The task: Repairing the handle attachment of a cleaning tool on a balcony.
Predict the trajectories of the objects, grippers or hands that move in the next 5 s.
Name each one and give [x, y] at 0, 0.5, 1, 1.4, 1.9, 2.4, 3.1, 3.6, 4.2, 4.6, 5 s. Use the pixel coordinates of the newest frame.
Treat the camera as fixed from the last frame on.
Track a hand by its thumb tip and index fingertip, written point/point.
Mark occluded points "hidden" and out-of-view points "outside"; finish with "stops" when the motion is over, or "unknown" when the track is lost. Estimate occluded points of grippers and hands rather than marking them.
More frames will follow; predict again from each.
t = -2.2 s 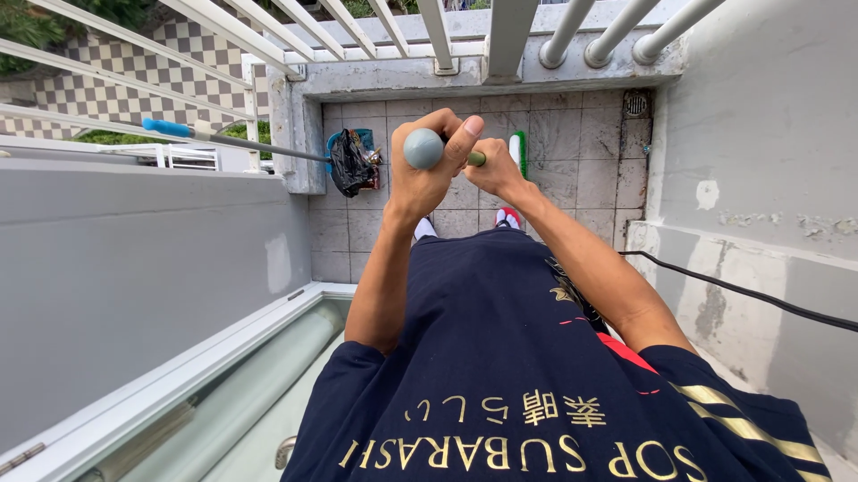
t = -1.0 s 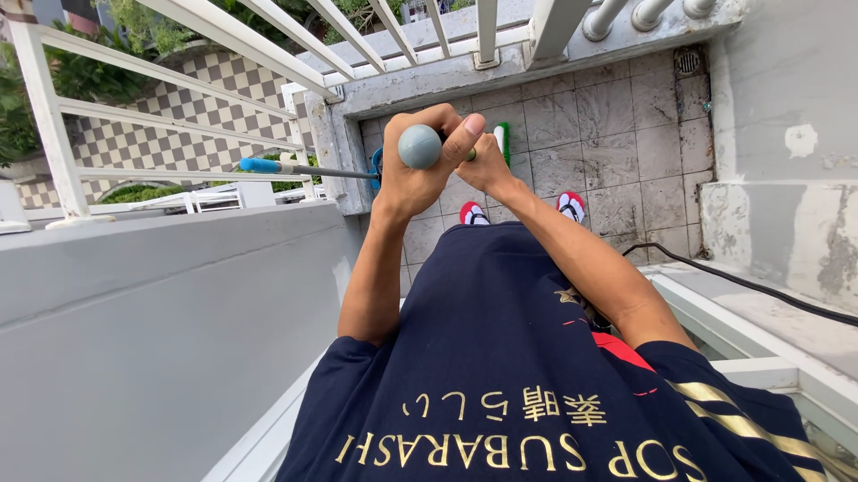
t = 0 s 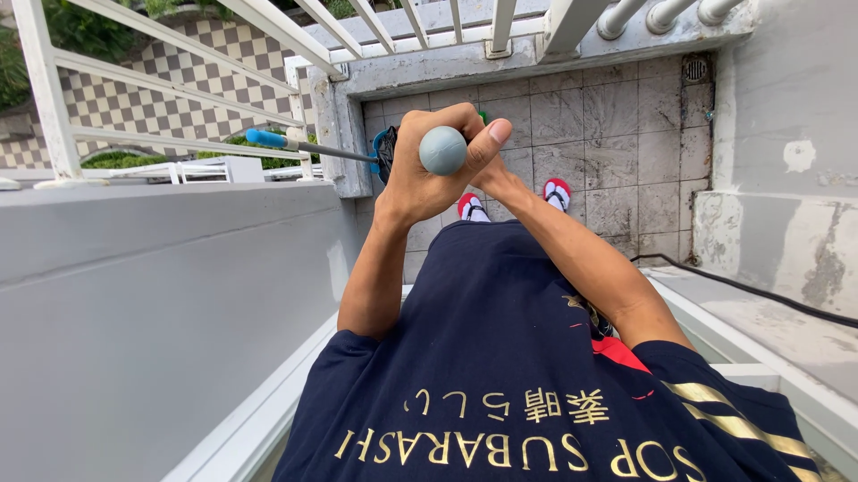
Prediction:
green broom with grey handle cap: [463, 146] [526, 137] [604, 129] [621, 127] [585, 131] [527, 128] [486, 134] [492, 134] [553, 111] [610, 94] [628, 92]
left hand: [504, 133]/[479, 157] [573, 121]/[541, 149] [636, 100]/[609, 132] [669, 103]/[642, 132] [632, 107]/[608, 135] [553, 102]/[534, 132] [518, 106]/[495, 139] [535, 104]/[513, 134] [577, 76]/[551, 115] [645, 61]/[617, 97] [675, 60]/[650, 92]
right hand: [428, 150]/[446, 153] [493, 140]/[501, 137] [574, 130]/[570, 134] [575, 133]/[579, 129] [545, 136]/[552, 133] [499, 135]/[502, 129] [452, 141]/[458, 133] [459, 141]/[467, 138] [526, 123]/[532, 120] [576, 106]/[578, 101] [580, 109]/[585, 103]

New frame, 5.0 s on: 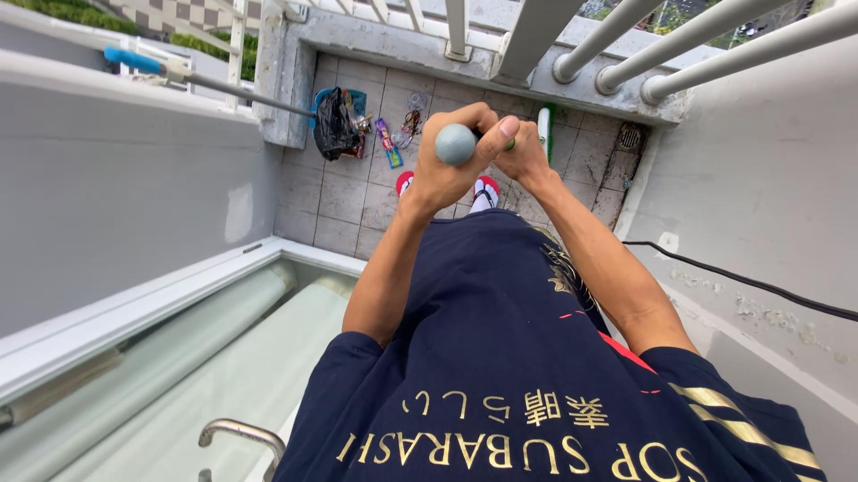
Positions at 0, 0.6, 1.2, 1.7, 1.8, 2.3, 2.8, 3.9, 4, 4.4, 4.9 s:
green broom with grey handle cap: [505, 142] [478, 139] [440, 144] [407, 153] [398, 155] [350, 168] [322, 177] [434, 166] [436, 165] [440, 169] [425, 167]
left hand: [511, 127]/[496, 149] [479, 119]/[470, 144] [444, 127]/[435, 151] [395, 139]/[395, 162] [385, 141]/[385, 165] [326, 154]/[330, 180] [286, 164]/[295, 191] [409, 150]/[406, 174] [409, 149]/[405, 174] [417, 148]/[411, 173] [406, 147]/[399, 174]
right hand: [481, 143]/[488, 140] [458, 141]/[460, 133] [422, 141]/[428, 133] [391, 150]/[399, 142] [383, 154]/[392, 146] [341, 166]/[346, 159] [320, 173]/[334, 171] [433, 162]/[433, 167] [439, 161]/[445, 170] [437, 165]/[444, 173] [424, 163]/[419, 170]

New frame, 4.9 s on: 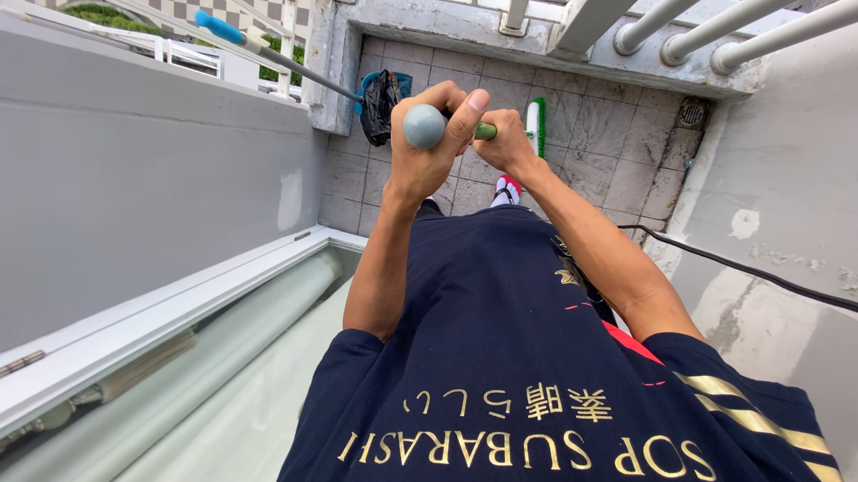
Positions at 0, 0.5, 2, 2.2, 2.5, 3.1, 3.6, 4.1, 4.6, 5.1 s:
green broom with grey handle cap: [484, 131] [455, 124] [310, 105] [310, 107] [329, 114] [417, 132] [480, 147] [499, 155] [511, 155] [504, 150]
left hand: [479, 100]/[467, 131] [442, 93]/[429, 123] [268, 71]/[272, 105] [277, 71]/[275, 107] [302, 80]/[295, 114] [395, 104]/[386, 131] [468, 116]/[452, 140] [492, 127]/[473, 152] [516, 135]/[492, 156] [514, 137]/[483, 153]
right hand: [476, 133]/[471, 140] [446, 126]/[446, 129] [312, 106]/[324, 108] [310, 107]/[320, 105] [329, 118]/[335, 113] [408, 130]/[416, 131] [476, 147]/[485, 158] [499, 153]/[508, 169] [499, 148]/[501, 155] [485, 140]/[492, 147]

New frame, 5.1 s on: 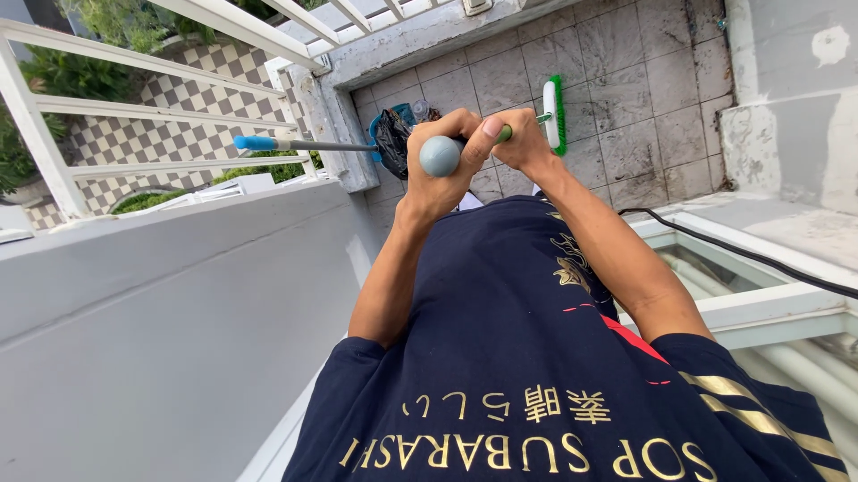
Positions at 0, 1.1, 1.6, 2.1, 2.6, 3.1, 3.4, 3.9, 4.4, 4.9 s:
green broom with grey handle cap: [501, 134] [418, 172] [415, 182] [480, 162] [544, 155] [544, 155] [532, 157] [513, 159] [501, 156] [486, 165]
left hand: [497, 125]/[477, 153] [412, 168]/[398, 197] [406, 182]/[401, 202] [455, 160]/[450, 183] [539, 158]/[527, 178] [549, 160]/[536, 178] [530, 158]/[515, 180] [518, 159]/[504, 178] [509, 154]/[484, 182] [510, 162]/[480, 191]
right hand: [483, 130]/[493, 134] [402, 169]/[408, 162] [401, 175]/[407, 167] [479, 151]/[481, 159] [533, 150]/[533, 148] [521, 150]/[527, 149] [521, 155]/[515, 149] [489, 151]/[496, 150] [476, 151]/[486, 152] [460, 159]/[465, 159]

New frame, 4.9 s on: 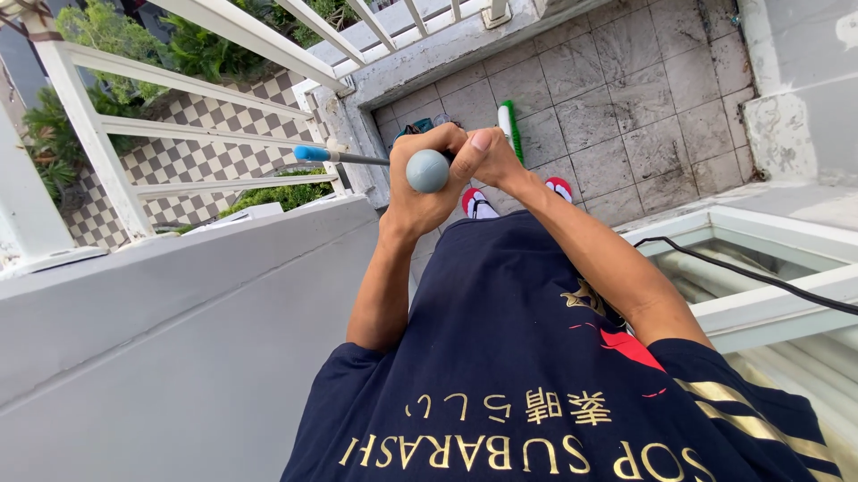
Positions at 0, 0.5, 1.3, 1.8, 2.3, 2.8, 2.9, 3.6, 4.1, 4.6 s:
green broom with grey handle cap: [472, 153] [447, 159] [444, 167] [529, 129] [573, 115] [556, 115] [541, 112] [456, 104] [434, 112] [439, 120]
left hand: [484, 138]/[459, 171] [476, 139]/[455, 172] [460, 150]/[445, 180] [526, 116]/[507, 149] [587, 100]/[569, 126] [576, 96]/[559, 128] [563, 90]/[547, 120] [475, 68]/[458, 104] [450, 78]/[437, 113] [467, 84]/[456, 110]
right hand: [450, 153]/[456, 153] [426, 163]/[440, 164] [426, 165]/[437, 159] [514, 131]/[517, 129] [545, 119]/[554, 117] [527, 122]/[537, 121] [513, 121]/[521, 117] [437, 119]/[451, 118] [418, 124]/[432, 123] [420, 125]/[424, 127]

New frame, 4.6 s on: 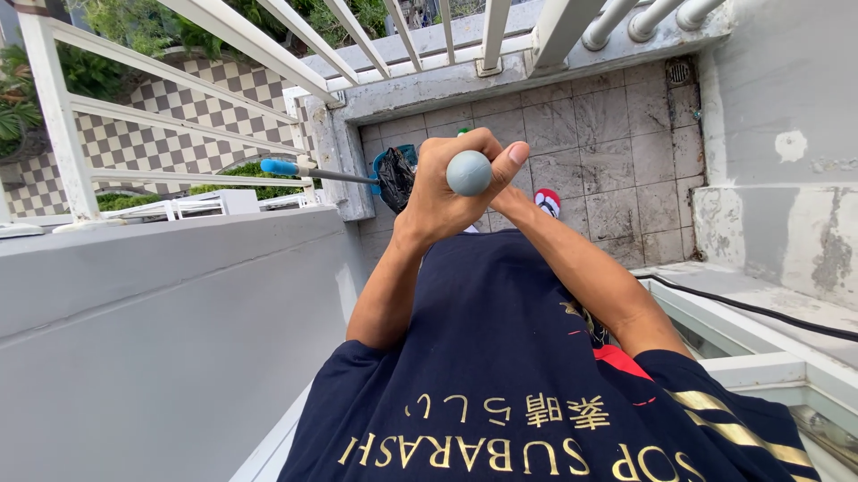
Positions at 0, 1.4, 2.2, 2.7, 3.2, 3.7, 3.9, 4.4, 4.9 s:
green broom with grey handle cap: [469, 170] [587, 142] [532, 137] [475, 136] [456, 124] [449, 115] [451, 115] [493, 117] [592, 102]
left hand: [523, 153]/[502, 172] [634, 122]/[608, 150] [565, 113]/[541, 142] [500, 108]/[482, 138] [481, 90]/[457, 125] [479, 79]/[449, 112] [480, 78]/[449, 113] [547, 77]/[520, 109] [639, 63]/[607, 101]
right hand: [441, 167]/[441, 168] [553, 150]/[561, 148] [501, 144]/[506, 139] [452, 144]/[453, 138] [438, 138]/[443, 139] [428, 131]/[435, 131] [430, 132]/[434, 129] [463, 135]/[475, 132] [549, 118]/[557, 114]

